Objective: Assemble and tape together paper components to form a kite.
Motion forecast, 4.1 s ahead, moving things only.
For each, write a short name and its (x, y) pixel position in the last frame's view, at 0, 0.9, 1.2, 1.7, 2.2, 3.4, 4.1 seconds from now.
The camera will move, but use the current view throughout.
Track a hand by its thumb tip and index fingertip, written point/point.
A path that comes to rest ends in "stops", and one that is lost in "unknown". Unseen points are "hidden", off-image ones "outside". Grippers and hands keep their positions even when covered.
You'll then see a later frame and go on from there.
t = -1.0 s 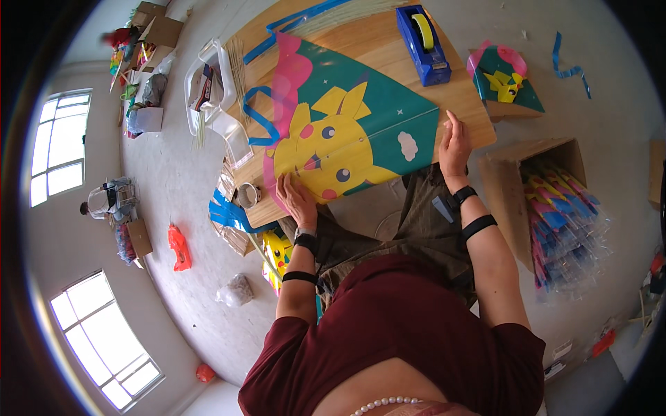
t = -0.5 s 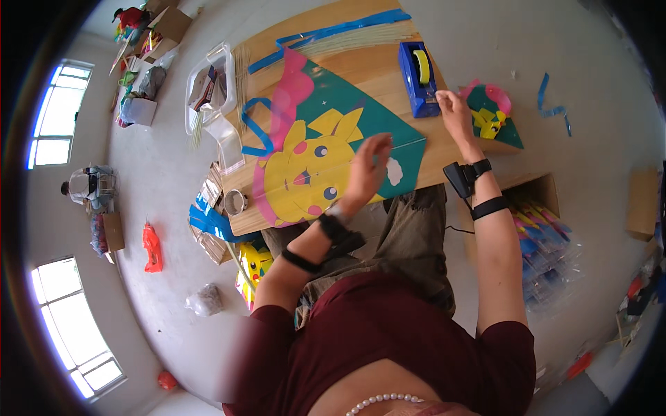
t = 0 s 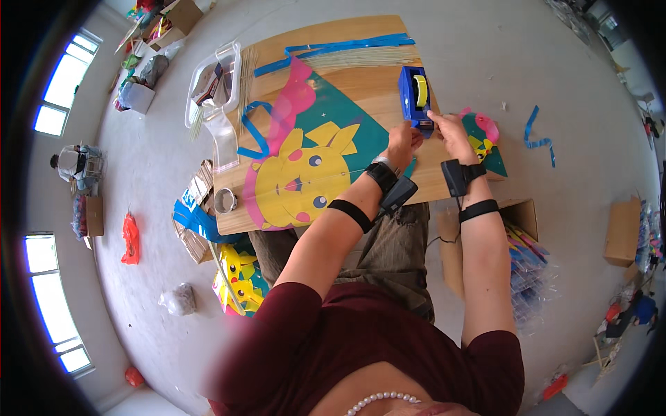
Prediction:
strip of clear adhesive tape: hidden (435, 215) (432, 214) (431, 215) (364, 195) (335, 183) (343, 176)
left hand: (410, 118)/(421, 128) (418, 120)/(421, 129) (429, 125)/(423, 132) (418, 132)/(414, 134) (273, 149)/(272, 148) (252, 197)/(252, 195) (260, 195)/(260, 194)
right hand: (429, 110)/(432, 120) (440, 306)/(438, 306) (430, 302)/(428, 302) (435, 300)/(434, 301) (443, 239)/(444, 237) (430, 168)/(430, 170) (430, 162)/(433, 163)

